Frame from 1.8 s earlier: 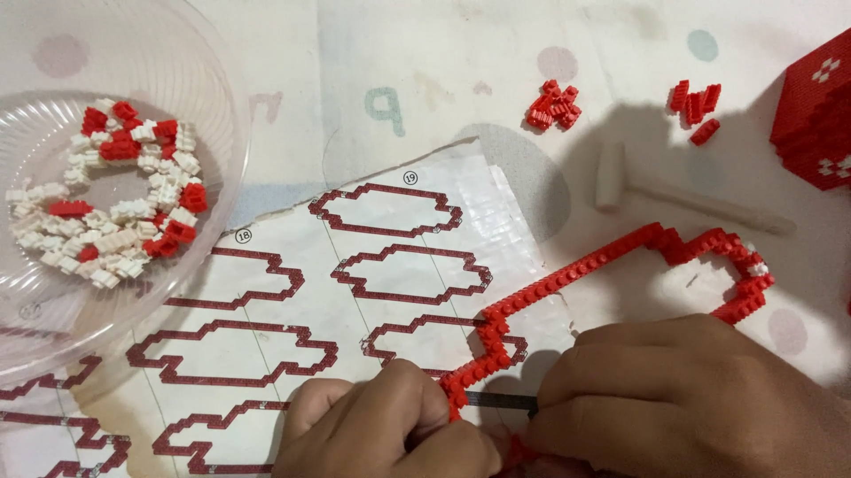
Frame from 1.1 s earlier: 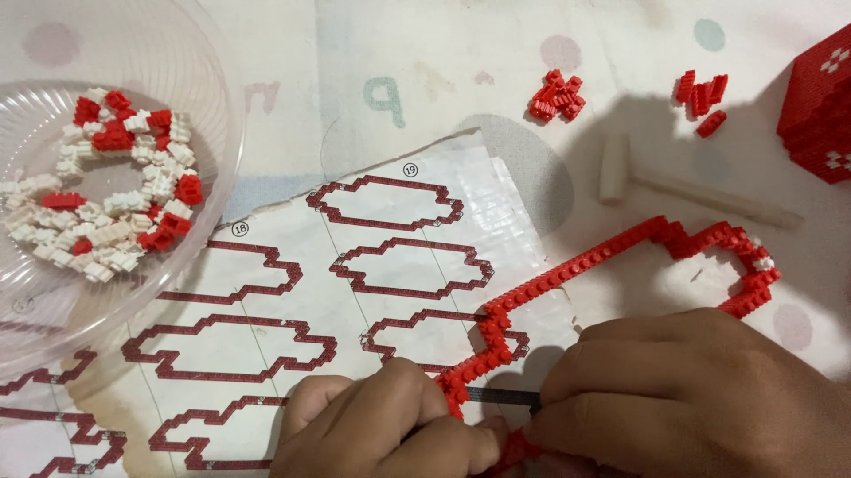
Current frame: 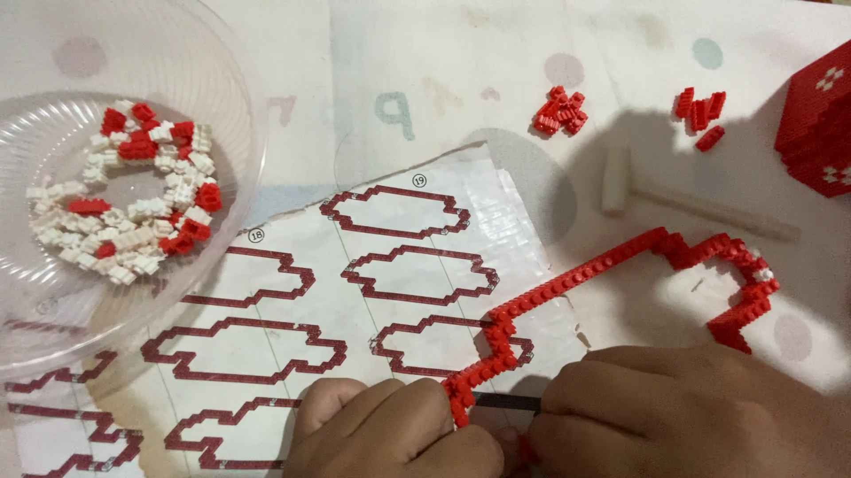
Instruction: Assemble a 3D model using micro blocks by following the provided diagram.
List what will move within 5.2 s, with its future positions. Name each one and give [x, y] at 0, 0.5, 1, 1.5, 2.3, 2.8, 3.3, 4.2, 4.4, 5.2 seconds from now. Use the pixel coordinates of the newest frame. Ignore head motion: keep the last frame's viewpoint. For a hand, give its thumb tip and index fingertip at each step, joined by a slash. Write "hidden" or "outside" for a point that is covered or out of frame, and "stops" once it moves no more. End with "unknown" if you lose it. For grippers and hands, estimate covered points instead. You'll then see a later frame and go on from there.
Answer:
left hand: outside outside [444, 477]/outside [445, 469]/outside [449, 443]/outside [471, 439]/outside [491, 454]/[480, 477] [470, 442]/outside [470, 436]/outside [458, 446]/outside
right hand: [528, 451]/[555, 447] [537, 458]/[550, 448] [539, 454]/[553, 446] [539, 453]/[552, 448] outside/[526, 452] [539, 471]/[529, 443] [561, 464]/[548, 444] [547, 466]/[537, 441] [541, 459]/[540, 437] [543, 459]/[539, 432]

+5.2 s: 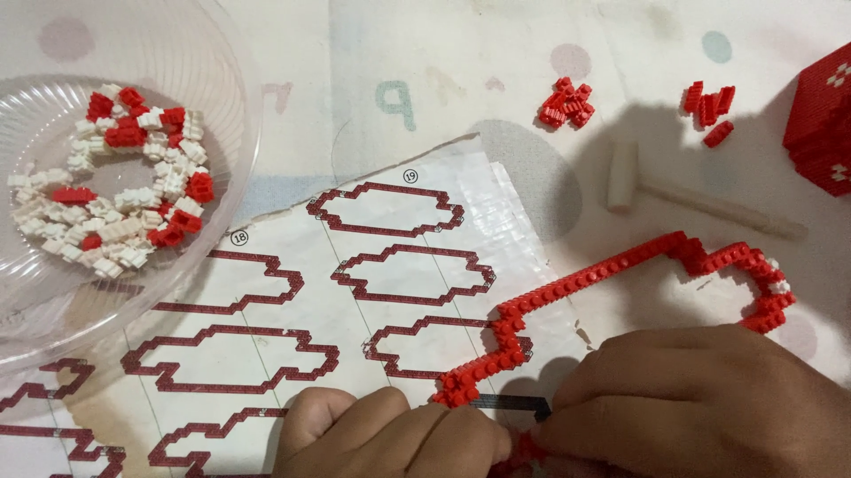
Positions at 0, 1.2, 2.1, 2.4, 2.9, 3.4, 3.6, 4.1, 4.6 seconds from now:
red micro-block ring frame: [612, 336] [616, 339] [608, 349] [622, 347] [614, 360] [624, 353] [615, 339] [604, 368] [614, 354]
left hand: [458, 451]/outside [439, 458]/outside [452, 445]/outside [449, 413]/[467, 322] [434, 399]/[474, 362] [481, 404]/[474, 423] [450, 402]/[457, 341] [485, 446]/[453, 442] [493, 455]/[463, 436]
right hand: [546, 465]/[542, 436] [527, 458]/[525, 445] [531, 456]/[549, 454] [534, 464]/[536, 450] [534, 458]/[536, 445] [534, 462]/[531, 416] [538, 438]/[530, 399] [543, 476]/[535, 412] [559, 474]/[546, 397]

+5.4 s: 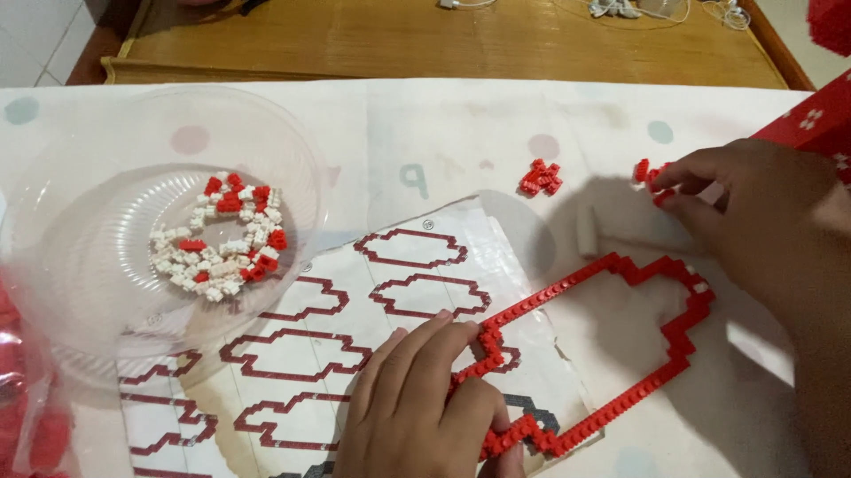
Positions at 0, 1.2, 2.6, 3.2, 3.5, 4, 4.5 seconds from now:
red micro-block ring frame: [585, 352] [581, 371] [587, 359] stops
long red micro block: [664, 197] [578, 355] [556, 442] [552, 443] [556, 445] [549, 434] [554, 431]
left hand: [507, 444]/[491, 430] [498, 456]/[494, 444] [513, 437]/[491, 450] [518, 438]/[489, 445] [520, 436]/[492, 431] [517, 435]/[522, 433] [521, 448]/[528, 430]
right hand: [662, 198]/[660, 194] [585, 357]/[592, 356] [562, 457]/[562, 443] [548, 460]/[558, 453] [557, 469]/[563, 452] [548, 451]/[549, 438] [550, 452]/[546, 410]

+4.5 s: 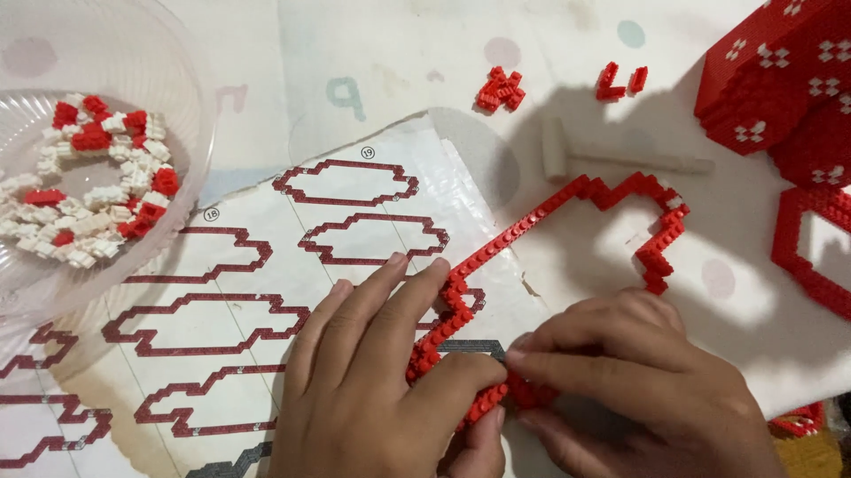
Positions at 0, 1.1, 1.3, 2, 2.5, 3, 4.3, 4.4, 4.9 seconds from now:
red micro-block ring frame: [552, 301] [550, 300] [549, 302] [556, 307] [549, 305] [552, 313] [577, 359] [595, 395] [641, 474]
left hand: [483, 404]/[490, 384] [480, 394]/[476, 396] [481, 392]/[475, 396] [486, 383]/[475, 401] [474, 398]/[460, 400] [474, 413]/[460, 401] [489, 459]/[419, 298] [488, 467]/[439, 317] outside/[497, 413]
right hand: [515, 406]/[509, 360] [513, 411]/[522, 373] [513, 412]/[518, 374] [543, 417]/[522, 392] [532, 400]/[505, 386] [526, 413]/[507, 381] [480, 457]/[475, 434] [674, 463]/[600, 322] outside/[539, 367]

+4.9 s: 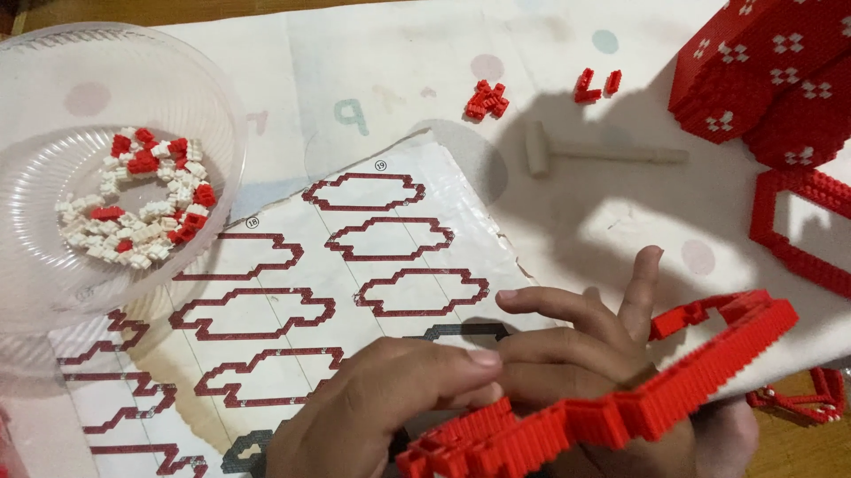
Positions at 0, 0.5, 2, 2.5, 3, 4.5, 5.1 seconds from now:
red micro-block ring frame: [605, 392] [614, 381] [549, 279] [556, 284] [554, 278] [476, 367] [472, 365]
left hand: [486, 452]/[492, 358] [506, 458]/[502, 370] [492, 367]/[500, 352] [487, 370]/[496, 336] [485, 369]/[494, 336] [441, 367]/[425, 350] [431, 367]/[419, 363]
right hand: [704, 405]/[530, 328] [708, 423]/[518, 321] [539, 372]/[529, 360] [543, 381]/[532, 367] [589, 201]/[580, 186] [118, 161]/[157, 161] [111, 227]/[112, 256]

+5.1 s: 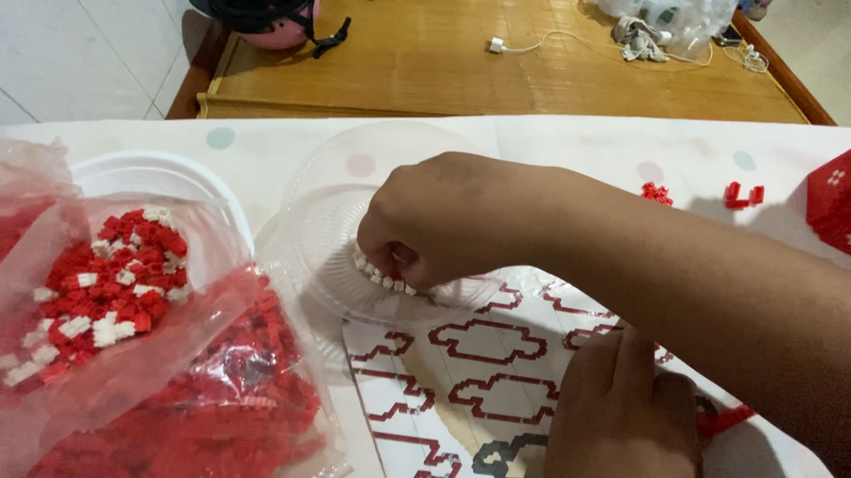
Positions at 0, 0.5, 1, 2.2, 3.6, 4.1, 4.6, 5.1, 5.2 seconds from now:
red micro-block ring frame: [711, 405] [709, 406] [736, 369] [752, 345] [752, 347] [749, 346] [746, 345] [751, 350] [753, 347]
small red micro block: hidden hidden hidden [739, 359] [720, 407] [712, 410] [706, 412] [714, 416] [720, 415]
left hand: [665, 403]/[651, 399] [663, 401]/[656, 387] [726, 464]/[685, 396] [700, 420]/[696, 391] [709, 410]/[694, 390] [706, 408]/[689, 393] [707, 418]/[687, 396] [716, 418]/[692, 390] [716, 415]/[689, 389]
right hand: [423, 258]/[413, 279] [418, 263]/[417, 279] [702, 319]/[716, 312] [741, 371]/[739, 361] [733, 417]/[729, 407] [719, 417]/[728, 414] [712, 414]/[719, 417] [724, 419]/[724, 417] [730, 420]/[730, 420]

